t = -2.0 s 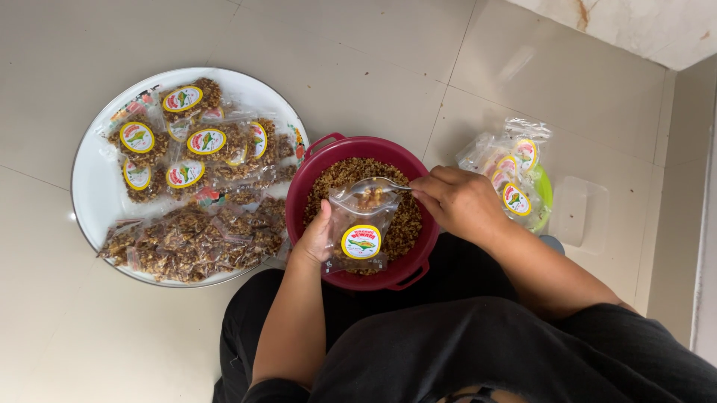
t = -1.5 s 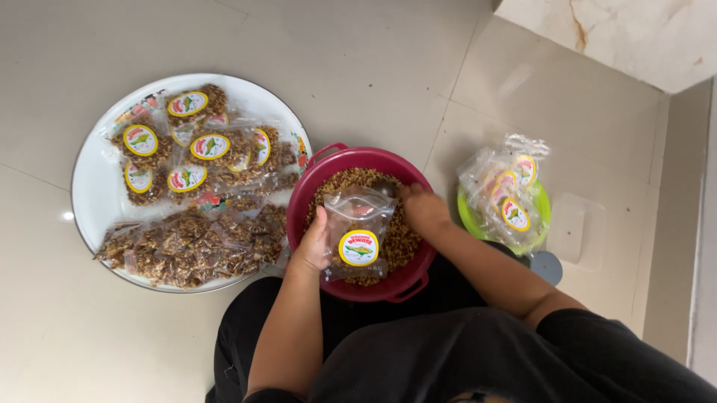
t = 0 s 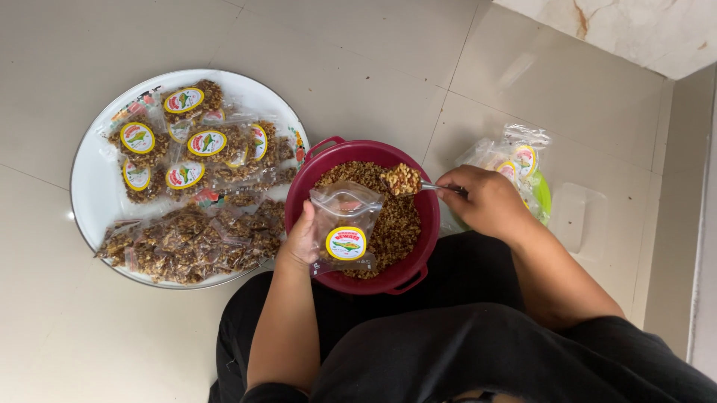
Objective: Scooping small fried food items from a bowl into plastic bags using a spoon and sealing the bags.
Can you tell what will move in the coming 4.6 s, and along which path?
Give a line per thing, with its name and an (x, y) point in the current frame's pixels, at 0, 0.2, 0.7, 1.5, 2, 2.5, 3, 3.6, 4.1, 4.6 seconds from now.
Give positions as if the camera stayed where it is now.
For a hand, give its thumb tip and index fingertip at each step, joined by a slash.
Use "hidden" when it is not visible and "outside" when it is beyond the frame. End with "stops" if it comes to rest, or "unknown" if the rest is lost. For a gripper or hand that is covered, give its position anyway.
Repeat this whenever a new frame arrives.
clear zip bag with yellow oval label: (345, 229) (357, 234) (361, 237) (356, 228) (351, 224) (345, 222) (351, 231) (360, 235) (363, 234) (344, 220)
metal spoon: (426, 185) (421, 184) (402, 191) (395, 185) (388, 206) (379, 228) (416, 186) (401, 192) (392, 204) (397, 197)
left hand: (305, 203)/(348, 196) (320, 207)/(361, 214) (327, 213)/(371, 211) (317, 197)/(357, 195) (311, 193)/(349, 188) (302, 195)/(342, 186) (315, 206)/(358, 205) (327, 203)/(367, 207) (329, 208)/(371, 207) (300, 197)/(341, 188)
right hand: (440, 193)/(438, 187) (436, 192)/(434, 185) (421, 196)/(417, 191) (407, 195)/(401, 186) (380, 232)/(379, 231) (383, 229)/(379, 227) (426, 193)/(426, 186) (417, 197)/(415, 192) (412, 199)/(400, 208) (414, 207)/(409, 203)

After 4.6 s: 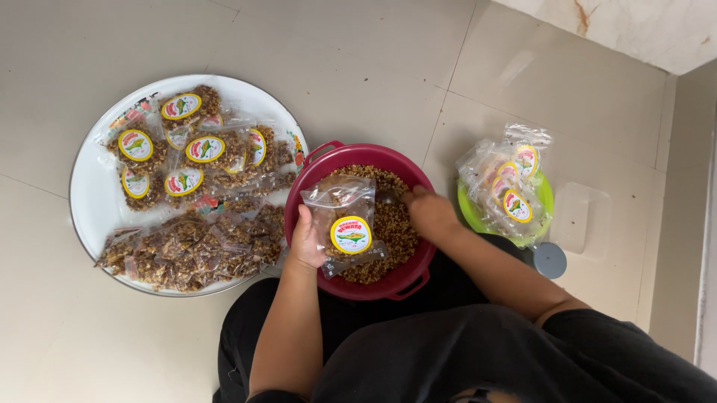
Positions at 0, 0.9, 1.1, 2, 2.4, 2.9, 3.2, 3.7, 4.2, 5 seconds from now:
clear zip bag with yellow oval label: (344, 224) (345, 229) (354, 233) (363, 230) (370, 235) (385, 236) (371, 232) (365, 226) (361, 224) (365, 256)
metal spoon: (398, 199) (404, 213) (414, 192) (407, 194) hidden hidden hidden hidden hidden hidden
left hand: (299, 201)/(341, 191) (298, 204)/(349, 192) (316, 211)/(358, 202) (345, 216)/(364, 207) (351, 218)/(370, 211) (390, 244)/(382, 205) (367, 233)/(361, 202) (343, 213)/(356, 201) (345, 216)/(358, 200) (351, 223)/(364, 222)
right hand: (415, 209)/(409, 204) (410, 216)/(406, 210) (425, 198)/(423, 189) (424, 198)/(422, 197) (393, 209)/(391, 215) (405, 200)/(403, 212) (392, 207)/(388, 206) (388, 235)/(389, 243) (396, 224)/(385, 225) (373, 207)/(373, 208)

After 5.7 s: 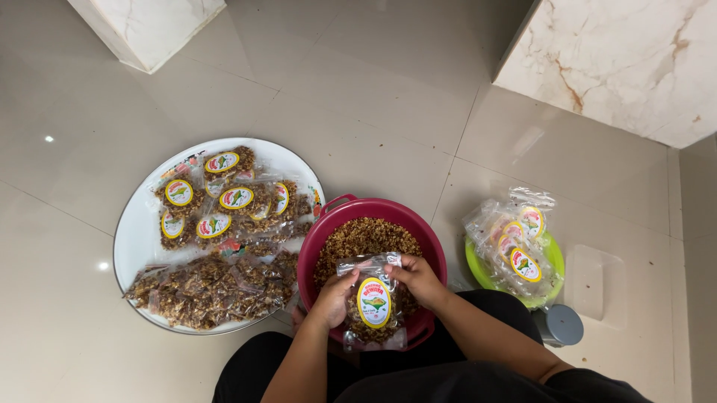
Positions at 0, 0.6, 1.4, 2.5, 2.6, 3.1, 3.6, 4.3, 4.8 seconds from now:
clear zip bag with yellow oval label: (373, 302) (376, 305) (375, 318) (371, 312) (372, 312) (364, 283) (367, 253) (369, 270) (374, 278)
left hand: (359, 269)/(367, 273) (360, 270)/(371, 269) (377, 287)/(373, 279) (360, 277)/(357, 279) (359, 275)/(357, 278) (334, 261)/(339, 257) (374, 283)/(369, 271) (376, 286)/(374, 282) (379, 283)/(375, 286)
right hand: (379, 266)/(383, 271) (382, 270)/(386, 273) (374, 287)/(375, 266) (381, 278)/(387, 264) (382, 278)/(390, 263) (380, 303)/(371, 280) (376, 292)/(380, 278) (376, 290)/(373, 282) (376, 280)/(373, 280)

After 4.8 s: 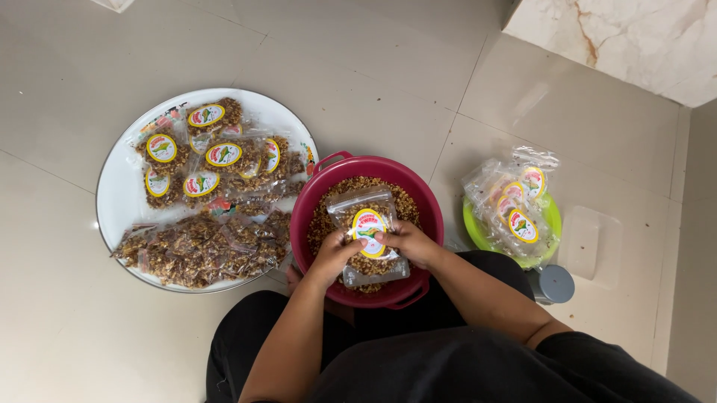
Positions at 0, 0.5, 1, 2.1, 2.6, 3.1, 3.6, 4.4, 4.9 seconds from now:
clear zip bag with yellow oval label: (367, 235) (371, 246) (372, 259) (370, 228) (367, 219) (364, 228) (362, 231) (370, 251) (373, 260)
left hand: (372, 239)/(369, 243) (373, 231)/(366, 247) (370, 237)/(366, 246) (369, 246)/(363, 224) (364, 239)/(358, 223) (365, 238)/(359, 231) (364, 238)/(364, 232) (367, 231)/(364, 239) (370, 234)/(370, 244)

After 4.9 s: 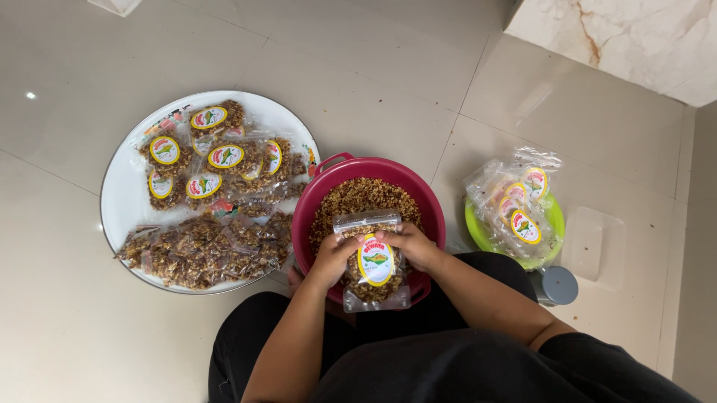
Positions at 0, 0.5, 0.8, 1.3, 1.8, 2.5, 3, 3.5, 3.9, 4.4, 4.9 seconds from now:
clear zip bag with yellow oval label: (373, 262) (384, 249) (371, 233) (367, 225) (369, 229) (368, 244) (368, 246) (374, 256) (377, 260) (378, 245) (378, 239)
left hand: (370, 236)/(370, 246) (376, 251)/(374, 234) (371, 243)/(365, 225) (369, 245)/(359, 219) (371, 257)/(359, 227) (363, 244)/(363, 233) (358, 242)/(357, 246) (372, 237)/(364, 251) (380, 235)/(357, 258) (379, 259)/(370, 241) (379, 259)/(369, 241)
right hand: (372, 235)/(370, 238) (386, 217)/(384, 224) (371, 230)/(369, 234) (367, 239)/(372, 242) (369, 239)/(370, 243) (370, 248)/(367, 250) (368, 235)/(367, 242) (370, 233)/(369, 238) (372, 233)/(371, 240) (385, 208)/(378, 225) (374, 220)/(384, 235)

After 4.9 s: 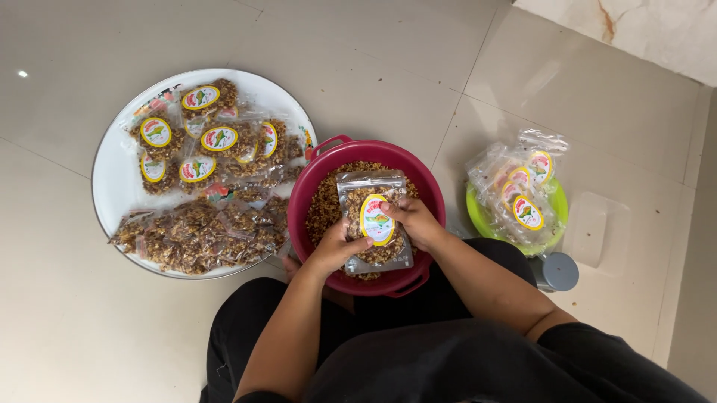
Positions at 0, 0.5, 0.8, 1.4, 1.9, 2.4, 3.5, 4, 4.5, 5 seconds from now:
clear zip bag with yellow oval label: (375, 222) (375, 219) (371, 214) (366, 209) (367, 213) (366, 220) (272, 152) (245, 128) stops
left hand: (376, 241)/(366, 224) (372, 238)/(367, 217) (366, 227)/(364, 214) (354, 233)/(344, 212) (366, 228)/(359, 215) (366, 225)/(362, 217) (274, 171)/(263, 161) (219, 252)/(220, 245) (214, 287)/(220, 289) (189, 308)/(173, 305)
right hand: (370, 202)/(380, 218) (374, 210)/(373, 214) (373, 215)/(370, 220) (368, 236)/(368, 225) (369, 226)/(370, 226) (371, 223)/(367, 226) (407, 180)/(403, 178) (412, 174)/(416, 162) (420, 181)/(427, 180) (421, 152)/(427, 167)

